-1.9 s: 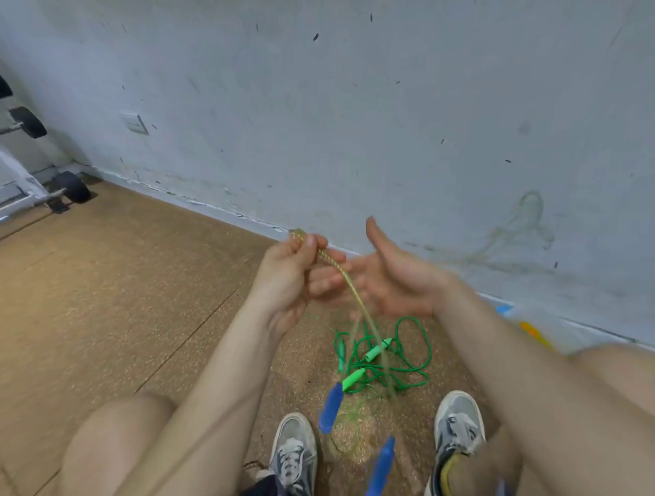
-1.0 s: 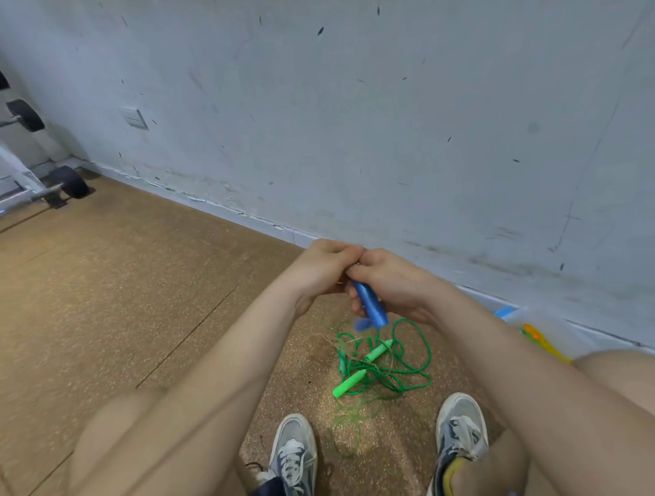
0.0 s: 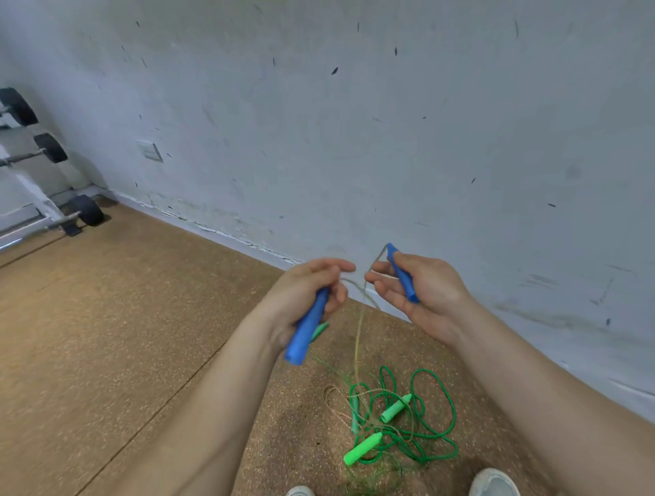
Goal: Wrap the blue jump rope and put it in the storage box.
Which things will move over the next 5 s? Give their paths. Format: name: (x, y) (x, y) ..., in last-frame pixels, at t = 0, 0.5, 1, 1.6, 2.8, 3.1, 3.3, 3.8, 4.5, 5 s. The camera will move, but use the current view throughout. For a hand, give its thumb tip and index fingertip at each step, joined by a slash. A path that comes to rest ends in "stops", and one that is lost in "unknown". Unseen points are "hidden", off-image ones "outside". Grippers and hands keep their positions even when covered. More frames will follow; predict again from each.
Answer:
blue-handled jump rope: (356, 297) (375, 292) (374, 292) (395, 264) (377, 326) (396, 266) (411, 264) (397, 319) (387, 315) (416, 255)
left hand: (340, 273)/(355, 270) (353, 252)/(348, 243) (345, 251)/(357, 264) (357, 285)/(369, 274) (367, 304)/(369, 302) (380, 280)/(389, 290) (398, 290)/(394, 301) (392, 319)/(388, 313) (382, 306)/(380, 293) (402, 297)/(397, 293)
right hand: (390, 254)/(379, 259) (349, 290)/(340, 283) (354, 297)/(355, 310) (377, 282)/(381, 276) (370, 343)/(381, 338) (383, 284)/(396, 281) (400, 283)/(412, 281) (394, 341)/(403, 315) (378, 270)/(427, 309) (449, 226)/(436, 262)

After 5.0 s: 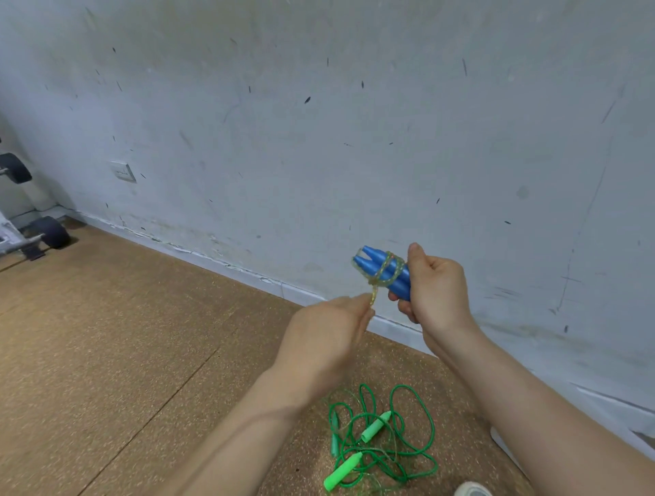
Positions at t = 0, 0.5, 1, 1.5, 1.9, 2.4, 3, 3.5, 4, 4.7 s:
blue-handled jump rope: (384, 271) (372, 324) (366, 345) (349, 322) (364, 269) (368, 288) (354, 322) (346, 275) (360, 279) (352, 331)
left hand: (371, 311)/(367, 308) (372, 333)/(370, 329) (371, 318)/(366, 322) (338, 299)/(335, 301) (360, 296)/(369, 297) (357, 318)/(355, 309) (337, 301)/(348, 304) (348, 295)/(352, 292) (352, 334)/(362, 299) (345, 307)/(350, 307)
right hand: (412, 243)/(402, 277) (363, 283)/(382, 317) (359, 287)/(383, 321) (356, 297)/(353, 306) (378, 259)/(375, 261) (359, 289)/(355, 278) (358, 293)/(340, 282) (364, 266)/(354, 260) (367, 271)/(367, 260) (359, 299)/(336, 285)

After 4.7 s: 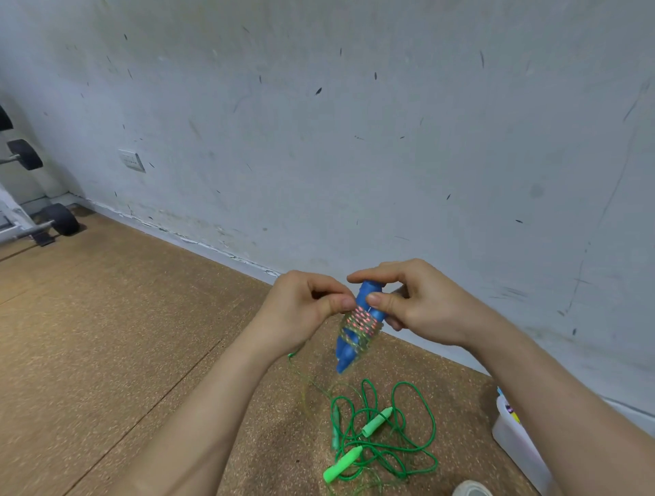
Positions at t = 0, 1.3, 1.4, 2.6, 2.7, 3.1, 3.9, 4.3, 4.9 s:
blue-handled jump rope: (359, 325) (352, 312) (348, 321) (368, 286) (360, 290) (345, 318) (336, 299) (366, 274) (342, 301)
left hand: (352, 300)/(357, 301) (350, 288)/(341, 294) (347, 288)/(346, 289) (367, 315)/(357, 304) (362, 301)/(352, 301) (363, 299)/(347, 292) (333, 266)/(345, 283) (360, 312)/(355, 319) (320, 302)/(323, 293)
right hand: (367, 293)/(344, 278) (355, 283)/(344, 269) (349, 285)/(336, 274) (361, 286)/(363, 275) (358, 284)/(353, 274) (354, 280)/(339, 268) (359, 276)/(343, 272) (398, 255)/(388, 247) (363, 271)/(346, 266)

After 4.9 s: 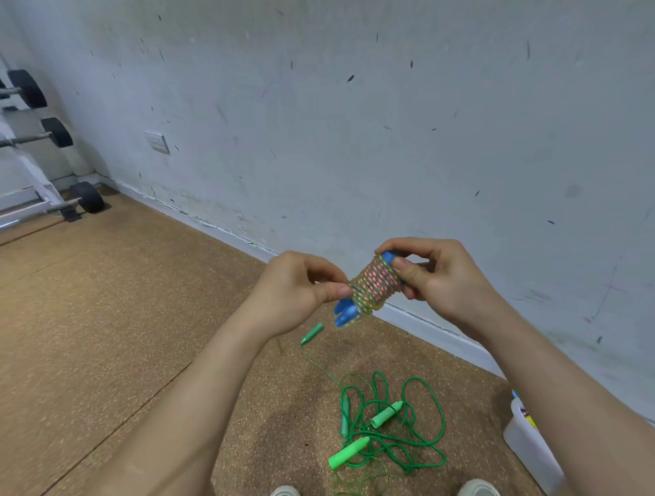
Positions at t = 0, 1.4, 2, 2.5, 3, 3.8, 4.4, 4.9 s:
blue-handled jump rope: (370, 288) (364, 321) (350, 324) (361, 287) (374, 290) (374, 286) (367, 285) (365, 288)
left hand: (348, 288)/(352, 279) (359, 302)/(352, 297) (348, 299)/(337, 304) (336, 277)/(347, 270) (344, 280)/(350, 270) (350, 256)/(354, 237) (333, 285)/(344, 256) (350, 273)/(347, 276)
right hand: (393, 260)/(377, 254) (357, 333)/(353, 306) (340, 340)/(329, 270) (354, 305)/(345, 266) (370, 288)/(368, 258) (367, 284)/(370, 258) (352, 284)/(358, 268) (349, 291)/(360, 283)

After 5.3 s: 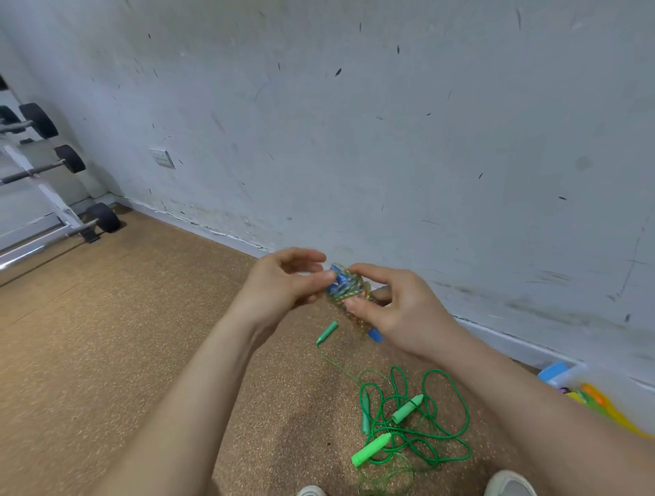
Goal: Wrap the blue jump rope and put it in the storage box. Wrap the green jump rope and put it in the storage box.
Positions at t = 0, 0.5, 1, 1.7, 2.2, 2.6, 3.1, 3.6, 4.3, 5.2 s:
blue-handled jump rope: (353, 298) (354, 308) (357, 340) (392, 309) (614, 323) outside outside outside outside outside
green jump rope with bright green handles: (409, 422) (409, 422) (409, 422) (409, 422) (409, 422) (409, 422) (409, 422) (409, 422) (413, 419) (410, 346)
left hand: (335, 280)/(328, 265) (330, 268)/(323, 277) (355, 321)/(357, 321) (374, 282)/(379, 270) (560, 306)/(587, 297) outside outside outside (434, 467)/(433, 445) (415, 258)/(398, 281)
right hand: (343, 301)/(341, 275) (363, 305)/(329, 275) (359, 337)/(328, 320) (380, 311)/(393, 283) outside outside outside outside (474, 455)/(451, 425) (388, 308)/(380, 260)

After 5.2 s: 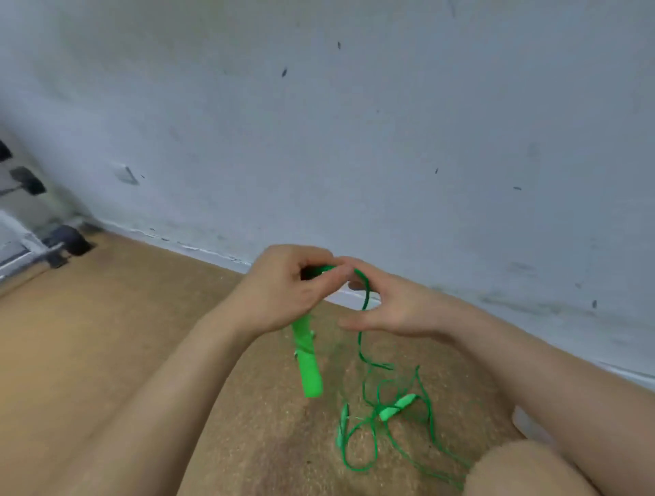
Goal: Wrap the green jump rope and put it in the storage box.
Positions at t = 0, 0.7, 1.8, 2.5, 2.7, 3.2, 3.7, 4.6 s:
green jump rope with bright green handles: (360, 358) (347, 375) (370, 317) (348, 334) (359, 358) (373, 331) (314, 401) (361, 398)
left hand: (351, 263)/(336, 290) (301, 311)/(298, 273) (310, 414)/(309, 451) (196, 203)/(229, 221) (313, 311)/(334, 323) (316, 361)/(322, 385) (216, 231)/(218, 228) (278, 377)/(291, 388)
right hand: (331, 319)/(325, 267) (234, 240)/(241, 255) (389, 196)/(381, 232) (314, 356)/(313, 374) (339, 287)/(338, 300) (375, 248)/(380, 254) (272, 443)/(273, 452) (338, 266)/(343, 306)

